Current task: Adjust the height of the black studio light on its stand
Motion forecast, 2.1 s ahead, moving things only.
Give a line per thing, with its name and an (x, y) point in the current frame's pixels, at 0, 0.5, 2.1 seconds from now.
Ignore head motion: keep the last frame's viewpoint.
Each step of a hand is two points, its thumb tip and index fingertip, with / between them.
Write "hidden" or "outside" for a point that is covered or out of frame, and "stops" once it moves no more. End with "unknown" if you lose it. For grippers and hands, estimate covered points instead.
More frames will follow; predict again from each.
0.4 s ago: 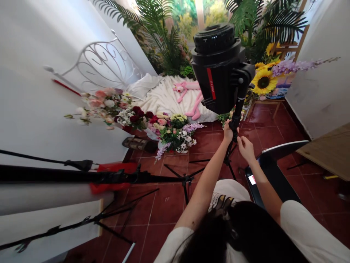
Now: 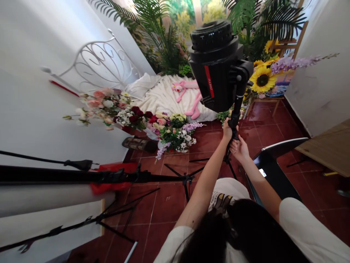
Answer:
left hand: (228, 114)/(236, 121) (227, 114)/(237, 123) (224, 138)/(227, 141)
right hand: (239, 130)/(237, 143) (232, 139)/(239, 142) (232, 133)/(240, 146)

